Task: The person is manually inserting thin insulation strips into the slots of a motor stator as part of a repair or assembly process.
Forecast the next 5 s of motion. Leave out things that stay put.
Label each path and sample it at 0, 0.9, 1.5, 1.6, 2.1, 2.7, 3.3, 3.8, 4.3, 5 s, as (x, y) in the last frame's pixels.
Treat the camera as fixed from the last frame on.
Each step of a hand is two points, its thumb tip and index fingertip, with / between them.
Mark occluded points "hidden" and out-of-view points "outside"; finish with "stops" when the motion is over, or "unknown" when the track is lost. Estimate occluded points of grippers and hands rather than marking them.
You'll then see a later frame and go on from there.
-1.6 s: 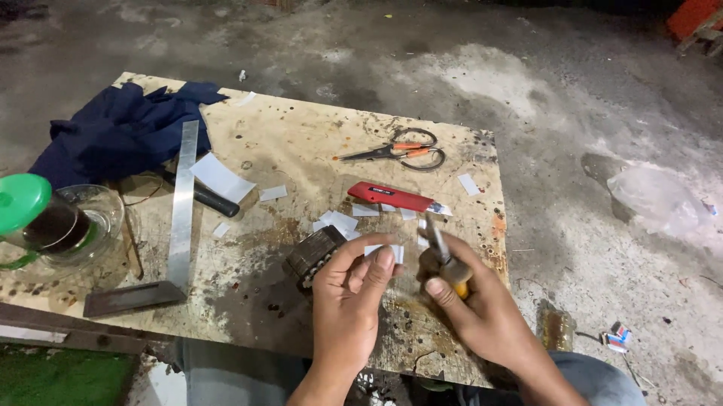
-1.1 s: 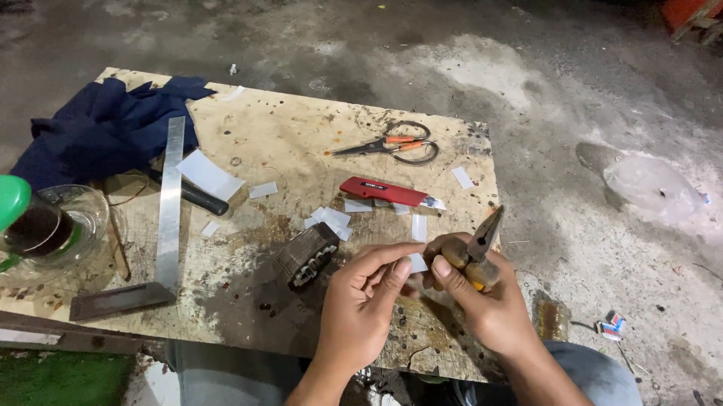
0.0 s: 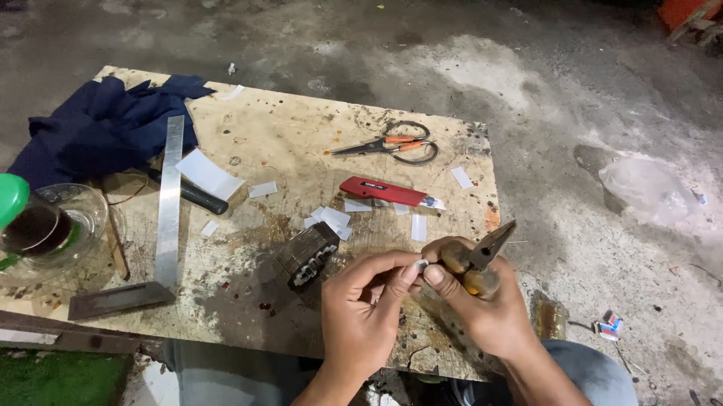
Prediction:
yellow-handled needle-nose pliers: (474, 264) (469, 268) (441, 287) (444, 287) (446, 254) (438, 246) stops
white insulation strip: (419, 265) (414, 258) (396, 253) (397, 253) (391, 246) (419, 263) (410, 258) (402, 254) (426, 258) (430, 259)
left hand: (416, 272)/(418, 256) (409, 268)/(413, 251) (401, 266)/(401, 246) (399, 268)/(401, 247) (386, 255)/(392, 231) (424, 274)/(420, 252) (424, 279)/(424, 259) (399, 265)/(402, 242) (423, 268)/(413, 238) (424, 280)/(426, 263)
right hand: (426, 272)/(421, 265) (422, 288)/(424, 280) (413, 299)/(398, 267) (419, 300)/(410, 258) (426, 278)/(436, 228) (438, 274)/(430, 261) (432, 274)/(432, 253) (422, 282)/(421, 246) (440, 266)/(440, 243) (437, 273)/(431, 257)

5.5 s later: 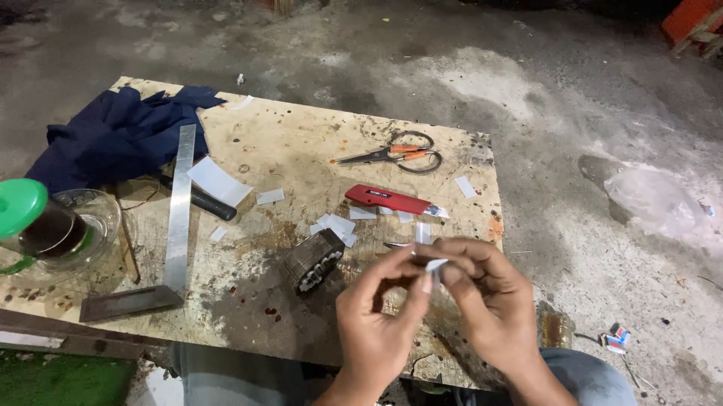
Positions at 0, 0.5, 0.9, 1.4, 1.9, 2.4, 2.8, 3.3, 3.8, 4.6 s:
dark metal motor stator: (314, 261) (314, 261) (314, 261) (314, 261) (332, 271) (330, 275) (322, 275) (320, 270) (320, 271) (339, 278)
white insulation strip: (435, 266) (414, 262) (422, 273) (406, 283) (359, 297) hidden hidden hidden hidden hidden
left hand: (426, 282)/(414, 252) (417, 279)/(409, 254) (423, 285)/(421, 260) (328, 277)/(300, 252) (331, 285)/(315, 249) (334, 291)/(320, 253) (332, 296)/(315, 259) (323, 289)/(310, 257) (317, 287)/(313, 251) (329, 297)/(330, 257)
right hand: (445, 274)/(439, 246) (421, 293)/(419, 270) (427, 298)/(428, 268) (416, 303)/(418, 278) (369, 303)/(362, 294) (362, 308)/(358, 295) (369, 294)/(356, 278) (341, 318)/(349, 287) (348, 305)/(350, 289) (351, 309)/(353, 253)

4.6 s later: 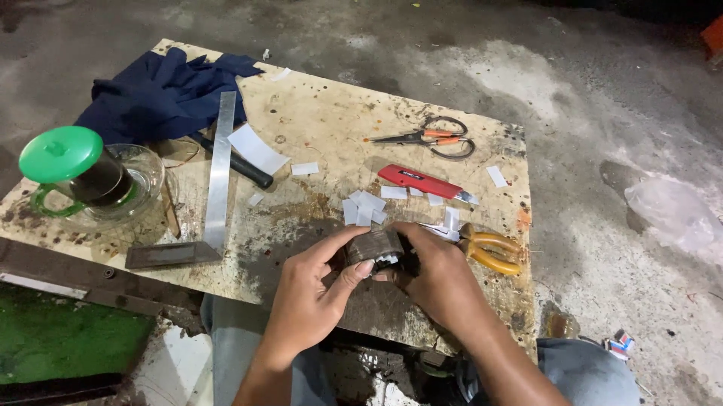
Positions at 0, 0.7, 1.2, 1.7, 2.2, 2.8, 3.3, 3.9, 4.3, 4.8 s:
yellow-handled needle-nose pliers: (474, 242) (474, 242) (474, 242) (474, 242) (474, 242) (474, 242) (474, 242) (474, 242) (470, 242) (468, 262)
dark metal motor stator: (375, 249) (340, 232) (321, 224) stops
white insulation strip: hidden hidden (382, 216) (485, 234) (466, 241) (451, 240) (459, 245) (452, 255) (429, 230) (427, 233)
left hand: (368, 264)/(368, 229) (355, 252)/(326, 206) (328, 239)/(294, 212) (485, 242)/(481, 217) (463, 245)/(467, 231) (445, 250)/(448, 228) (456, 249)/(459, 231) (452, 250)/(451, 246) (426, 235)/(430, 222) (425, 239)/(427, 225)
right hand: (381, 281)/(389, 227) (425, 252)/(423, 222) (379, 233)/(377, 215) (487, 245)/(476, 227) (482, 247)/(468, 247) (456, 248)/(449, 236) (462, 255)/(460, 239) (453, 265)/(457, 253) (462, 269)/(466, 222) (455, 284)/(446, 246)

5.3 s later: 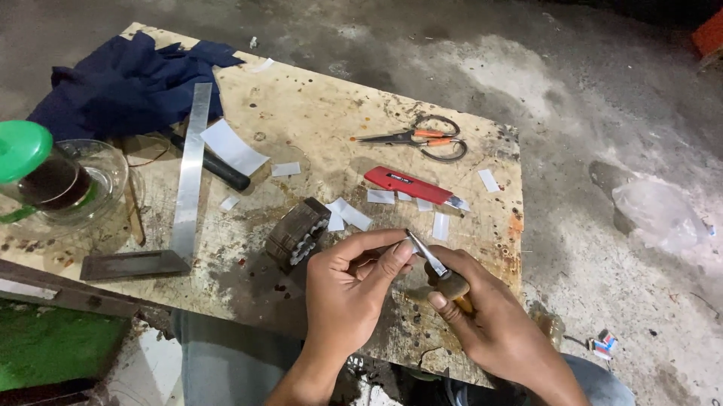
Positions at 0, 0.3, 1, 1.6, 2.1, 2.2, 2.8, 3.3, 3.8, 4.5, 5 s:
yellow-handled needle-nose pliers: (447, 281) (449, 277) (446, 275) (493, 257) (492, 271) (490, 274) (490, 285) (473, 293) (478, 285) (466, 280) (455, 263)
white insulation strip: (411, 245) (411, 242) (398, 237) (437, 264) (439, 263) (438, 263) (444, 262) (434, 271) (429, 251) (419, 247) (420, 241)
left hand: (406, 254)/(406, 235) (408, 256)/(407, 234) (405, 246)/(400, 232) (434, 266)/(445, 251) (436, 269)/(441, 253) (435, 269)/(438, 252) (442, 271)/(441, 258) (434, 266)/(438, 268) (423, 261)/(424, 240) (421, 267)/(416, 239) (415, 255)/(406, 215)
right hand: (430, 300)/(423, 247) (422, 296)/(430, 246) (421, 293)/(425, 246) (452, 265)/(443, 258) (443, 273)/(439, 272) (441, 274)/(438, 271) (454, 276)/(455, 265) (449, 286)/(443, 270) (438, 290)/(426, 255) (448, 277)/(443, 242) (449, 286)/(450, 236)

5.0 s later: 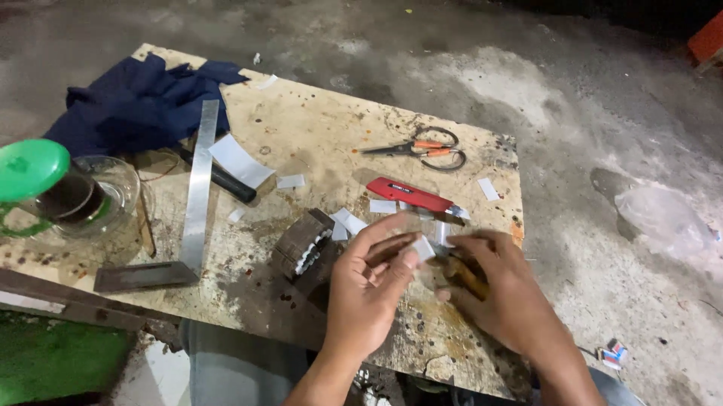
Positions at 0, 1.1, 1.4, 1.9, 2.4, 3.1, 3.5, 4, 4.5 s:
white insulation strip: (421, 248) hidden hidden (429, 262) (451, 268) (457, 268) (441, 265) (445, 282) (379, 284)
left hand: (416, 261)/(407, 223) (450, 285)/(446, 264) (442, 290)/(446, 271) (425, 265)/(427, 256) (451, 277)/(452, 256) (448, 285)/(447, 258) (433, 277)/(431, 250) (443, 291)/(444, 276) (314, 255)/(296, 217)
right hand: (451, 292)/(451, 243) (451, 283)/(453, 263) (458, 281)/(449, 269) (438, 281)/(438, 268) (458, 276)/(461, 260) (468, 278)/(460, 252) (438, 296)/(443, 266) (445, 308)/(448, 274) (393, 296)/(389, 285)

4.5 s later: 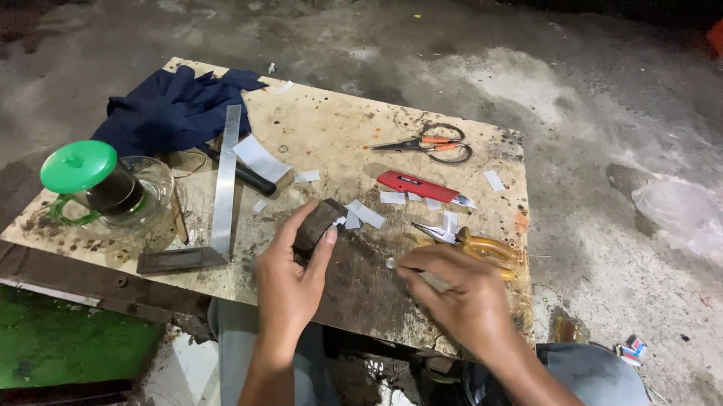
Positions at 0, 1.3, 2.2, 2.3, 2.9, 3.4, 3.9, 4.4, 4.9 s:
dark metal motor stator: (320, 226) (351, 242) (347, 246) (346, 245) (341, 249) (344, 262) (341, 263) (342, 263) (327, 240)
left hand: (332, 237)/(315, 205) (366, 243)/(344, 215) (361, 248)/(347, 217) (357, 249)/(347, 218) (352, 259)/(350, 226) (318, 253)/(327, 245) (340, 254)/(350, 253) (355, 292)/(338, 231) (341, 253)/(309, 224)
right hand: (403, 273)/(400, 263) (385, 270)/(373, 258) (378, 280)/(372, 253) (378, 281)/(370, 263) (369, 276)/(368, 226) (369, 279)/(358, 231) (386, 273)/(361, 231) (424, 245)/(421, 214) (460, 226)/(444, 203)

